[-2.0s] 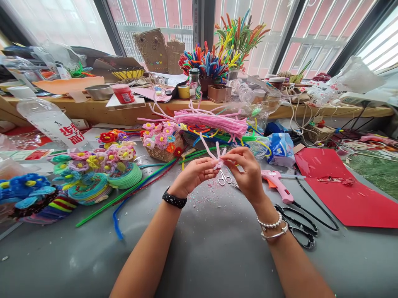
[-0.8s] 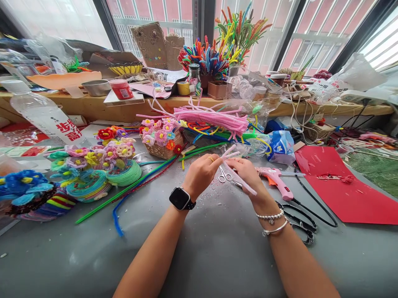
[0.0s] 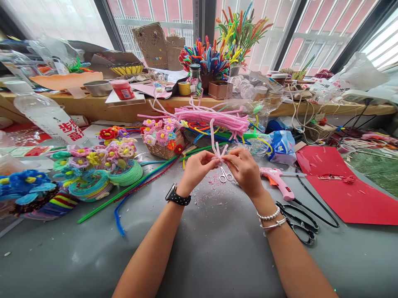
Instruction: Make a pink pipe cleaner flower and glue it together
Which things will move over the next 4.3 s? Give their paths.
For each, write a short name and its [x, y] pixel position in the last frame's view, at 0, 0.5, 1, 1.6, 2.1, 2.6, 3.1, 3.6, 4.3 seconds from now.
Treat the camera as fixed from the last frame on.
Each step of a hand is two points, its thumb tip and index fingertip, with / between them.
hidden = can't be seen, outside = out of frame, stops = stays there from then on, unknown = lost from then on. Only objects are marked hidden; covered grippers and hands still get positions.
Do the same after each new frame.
left hand: [222, 161]/[218, 161] [219, 161]/[221, 163] [224, 162]/[221, 162] [225, 161]/[222, 161] [223, 161]/[221, 161] [225, 166]/[221, 170] [221, 162]/[219, 166] [220, 159]/[225, 160] [218, 157]/[216, 159]
right hand: [226, 161]/[221, 159] [224, 159]/[223, 161] [229, 157]/[226, 159] [228, 157]/[223, 160] [228, 156]/[228, 158] [225, 160]/[227, 161] [226, 158]/[224, 158] [230, 155]/[228, 155] [226, 163]/[218, 160]

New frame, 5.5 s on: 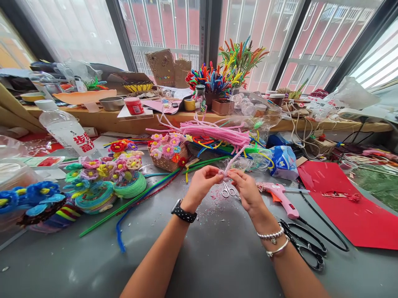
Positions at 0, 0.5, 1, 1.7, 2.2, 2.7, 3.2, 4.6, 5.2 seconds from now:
left hand: [227, 176]/[222, 174] [223, 173]/[221, 172] [224, 174]/[220, 173] [225, 177]/[229, 179] [221, 171]/[218, 170] [221, 174]/[223, 173] [221, 174]/[224, 174] [222, 170]/[216, 164] [224, 172]/[220, 166]

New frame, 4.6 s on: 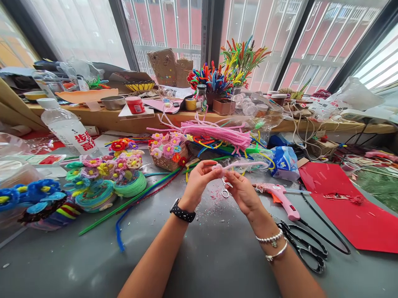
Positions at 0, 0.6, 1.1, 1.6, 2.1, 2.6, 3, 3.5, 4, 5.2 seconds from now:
left hand: [222, 170]/[217, 164] [224, 172]/[220, 167] [221, 176]/[220, 174] [217, 169]/[220, 167] [222, 172]/[220, 171] [226, 174]/[223, 171] [226, 174]/[224, 175] [228, 174]/[224, 176] [227, 177]/[225, 177] [228, 177]/[224, 174]
right hand: [227, 173]/[227, 175] [232, 170]/[231, 170] [233, 170]/[229, 172] [231, 171]/[227, 175] [231, 171]/[229, 173] [233, 170]/[231, 170] [227, 174]/[227, 175] [228, 172]/[229, 182] [228, 173]/[228, 183] [232, 170]/[231, 172]

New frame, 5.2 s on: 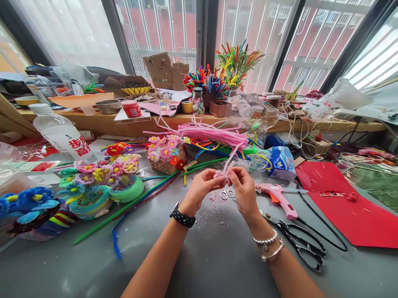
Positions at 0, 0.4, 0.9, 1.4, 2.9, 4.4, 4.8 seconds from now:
left hand: [226, 179]/[222, 176] [220, 173]/[219, 172] [219, 172]/[218, 172] [220, 173]/[219, 171] [218, 175]/[217, 171] [219, 172]/[217, 169] [222, 174]/[218, 170]

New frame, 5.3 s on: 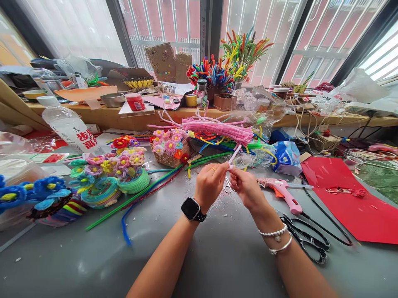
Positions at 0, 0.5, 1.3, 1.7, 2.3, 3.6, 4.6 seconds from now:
pink pipe cleaner flower: [229, 166] [225, 165] [228, 166] [225, 168] [224, 172] [224, 171] [208, 165]
left hand: [226, 171]/[231, 168] [226, 166]/[216, 160] [229, 168]/[218, 163] [228, 171]/[224, 166] [229, 177]/[222, 169] [227, 169]/[224, 170] [211, 160]/[209, 163]
right hand: [230, 168]/[229, 174] [232, 171]/[229, 166] [232, 168]/[234, 174] [234, 165]/[231, 168] [227, 171]/[227, 175] [229, 169]/[228, 177] [228, 177]/[233, 185]

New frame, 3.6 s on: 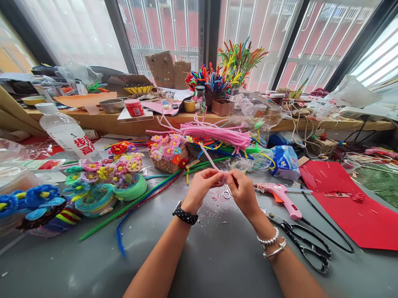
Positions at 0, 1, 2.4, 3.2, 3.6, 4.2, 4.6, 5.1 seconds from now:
pink pipe cleaner flower: [223, 176] [206, 170] [202, 168] [209, 167] [210, 167] [207, 165] [209, 167] [210, 167]
small silver scissors: [227, 192] [227, 192] [224, 194] [224, 182] [219, 184] [221, 180] [218, 181] [221, 180]
left hand: [225, 175]/[223, 176] [209, 166]/[207, 168] [208, 167]/[205, 166] [212, 167]/[209, 165] [213, 168]/[212, 166] [210, 166]/[209, 162] stops
right hand: [227, 175]/[226, 183] [226, 182]/[232, 190] [229, 197]/[231, 193] [216, 182]/[224, 190] [212, 187]/[222, 193] [213, 185]/[225, 192] [210, 189]/[223, 193] [212, 186]/[224, 192]

